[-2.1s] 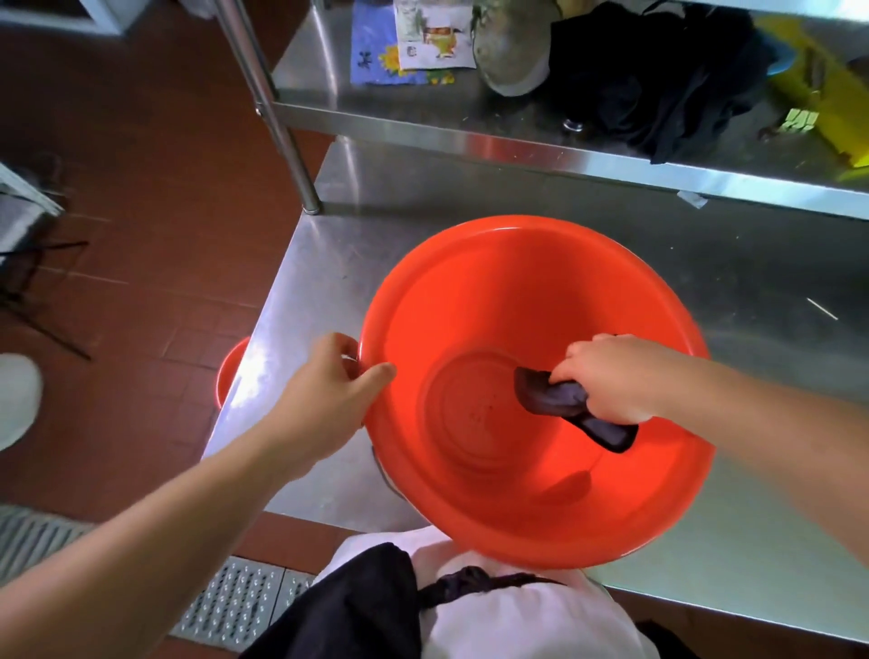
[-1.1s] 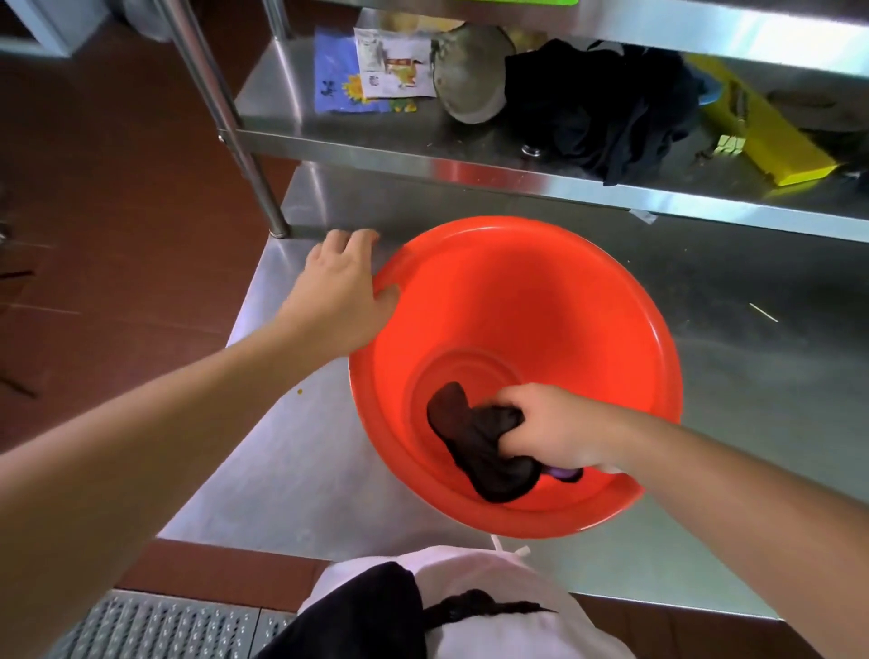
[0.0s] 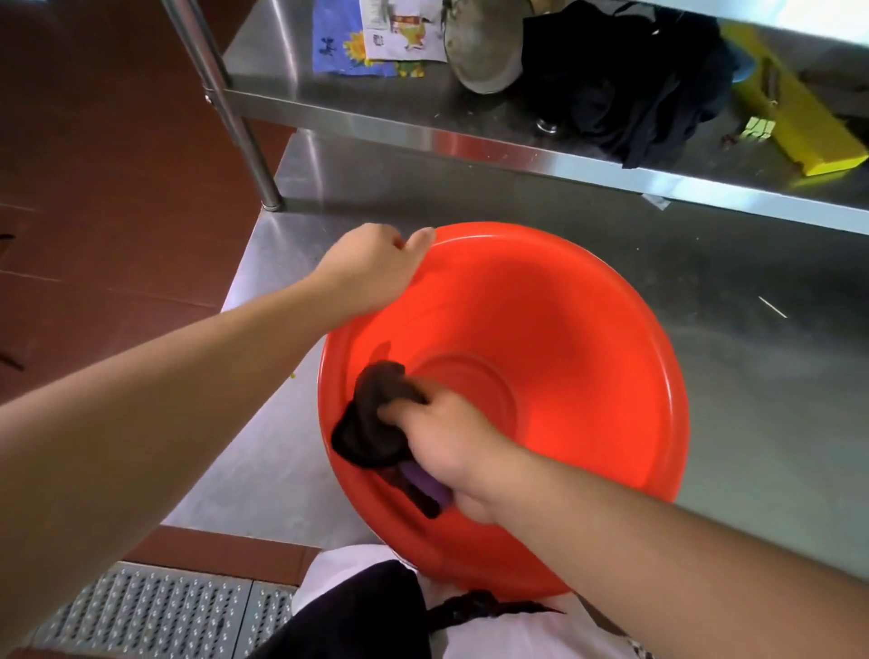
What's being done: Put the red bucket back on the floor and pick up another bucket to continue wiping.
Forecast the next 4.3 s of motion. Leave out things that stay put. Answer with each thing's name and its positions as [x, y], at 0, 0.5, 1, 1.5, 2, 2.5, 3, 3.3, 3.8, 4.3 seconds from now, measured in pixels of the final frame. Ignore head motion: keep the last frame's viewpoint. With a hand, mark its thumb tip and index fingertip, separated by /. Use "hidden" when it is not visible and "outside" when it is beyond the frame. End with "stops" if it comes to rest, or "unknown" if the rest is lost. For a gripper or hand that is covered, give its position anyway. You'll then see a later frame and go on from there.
purple and gray cleaning cloth: [387, 435] [423, 507] [547, 311] [554, 335] [384, 428] [484, 504] [509, 313] [549, 407] [392, 406] [562, 401]
left hand: [425, 224]/[389, 275] [445, 223]/[402, 256] [454, 228]/[408, 257] [451, 230]/[409, 258] [461, 235]/[417, 262] [433, 266]/[448, 216] [409, 269]/[475, 207] [405, 265]/[472, 205] [421, 263]/[487, 212] [412, 269]/[481, 211]
right hand: [386, 416]/[376, 418] [432, 506]/[429, 506] [548, 307]/[547, 346] [547, 361]/[537, 346] [367, 420]/[381, 419] [486, 520]/[497, 515] [519, 335]/[534, 335] [538, 443]/[538, 436] [390, 413]/[389, 406] [541, 446]/[546, 441]

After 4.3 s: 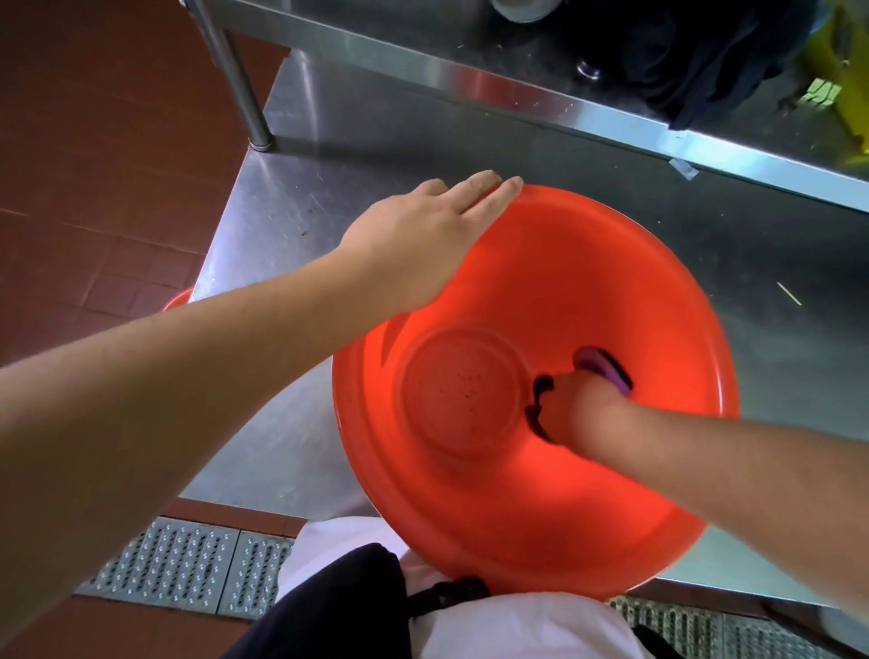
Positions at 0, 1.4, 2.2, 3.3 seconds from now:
purple and gray cleaning cloth: [573, 386] [483, 478] [412, 436] [409, 360]
left hand: [429, 237]/[515, 172] [467, 213]/[440, 203] [475, 218]/[454, 207] [471, 217]/[448, 207]
right hand: [549, 432]/[553, 426] [499, 491]/[499, 473] [412, 433]/[403, 433] [422, 372]/[405, 354]

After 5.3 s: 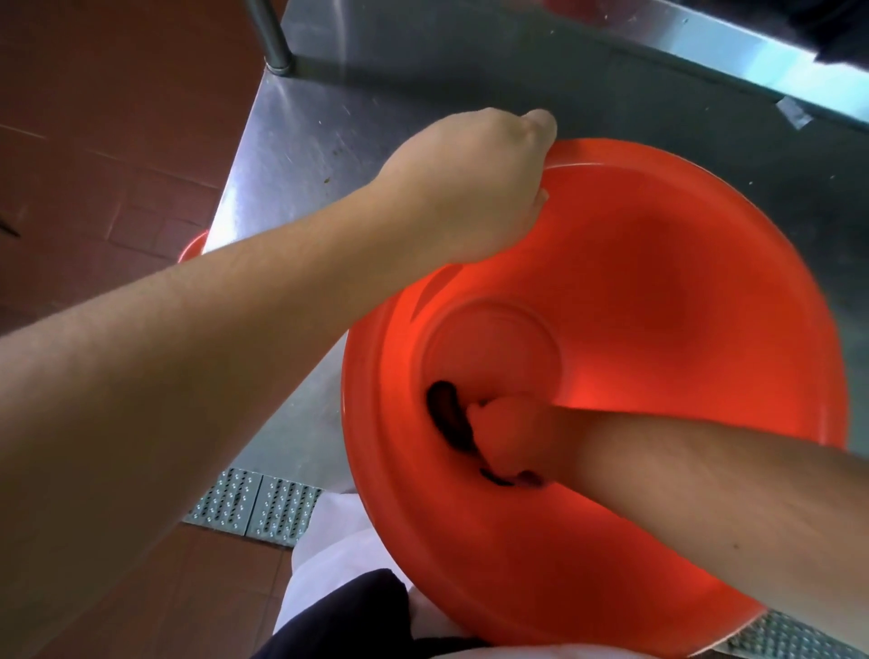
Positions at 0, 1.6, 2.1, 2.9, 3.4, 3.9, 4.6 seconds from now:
red plastic bucket: [591, 397] [591, 402] [591, 405] [568, 412] [563, 421] [576, 430] [577, 416]
purple and gray cleaning cloth: hidden hidden hidden [606, 384] outside outside [705, 464]
left hand: [541, 178]/[512, 155] [534, 235]/[639, 121] [544, 233]/[653, 123] [563, 235]/[659, 121] [581, 261]/[660, 135] [525, 371]/[544, 238] [521, 394]/[507, 277]

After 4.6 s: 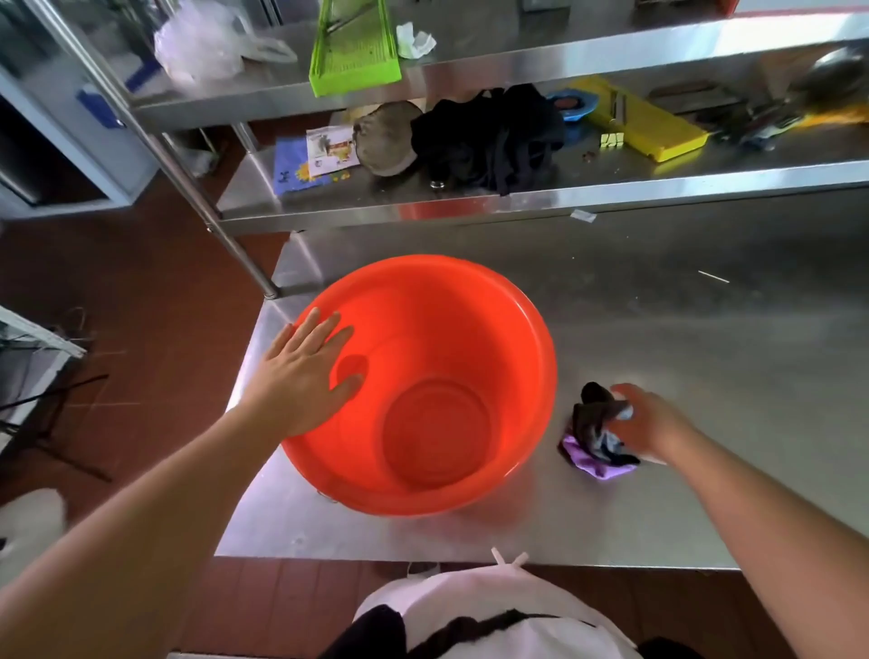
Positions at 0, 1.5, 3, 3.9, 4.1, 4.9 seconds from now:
red plastic bucket: [418, 387] [419, 387] outside outside outside [29, 350]
left hand: [361, 370]/[347, 321] [281, 379]/[290, 391] outside outside outside outside
right hand: [610, 421]/[614, 398] [546, 345]/[530, 343] [3, 558]/outside outside outside [90, 314]/[88, 311]

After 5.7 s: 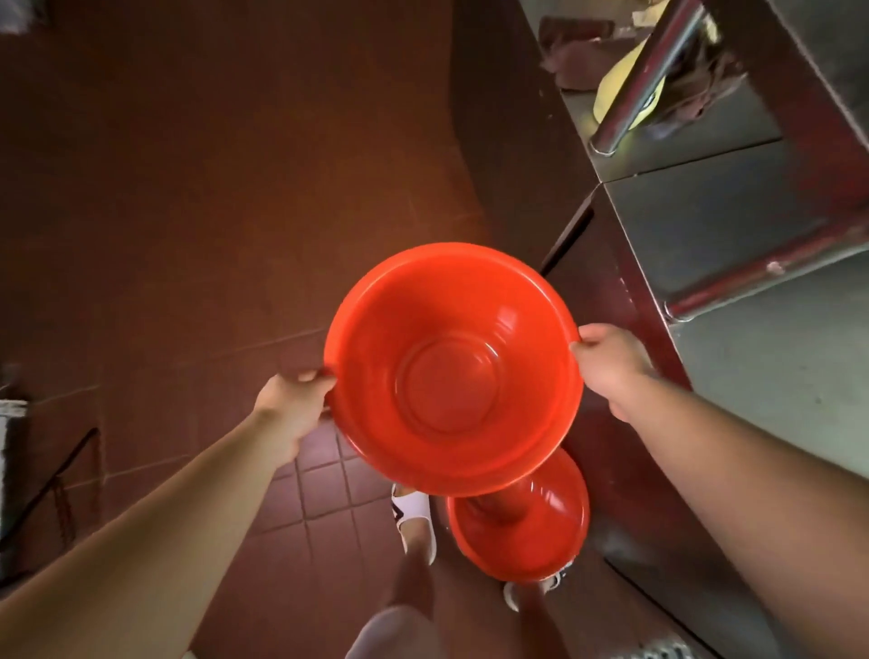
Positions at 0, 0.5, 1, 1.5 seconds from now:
red plastic bucket: [452, 368] [467, 347] [470, 355] [474, 357]
left hand: [336, 375]/[339, 375] [387, 341]/[391, 356] [409, 350]/[411, 358] [418, 356]/[420, 362]
right hand: [572, 341]/[561, 342] [545, 349]/[543, 344] [527, 357]/[536, 355] [527, 362]/[540, 359]

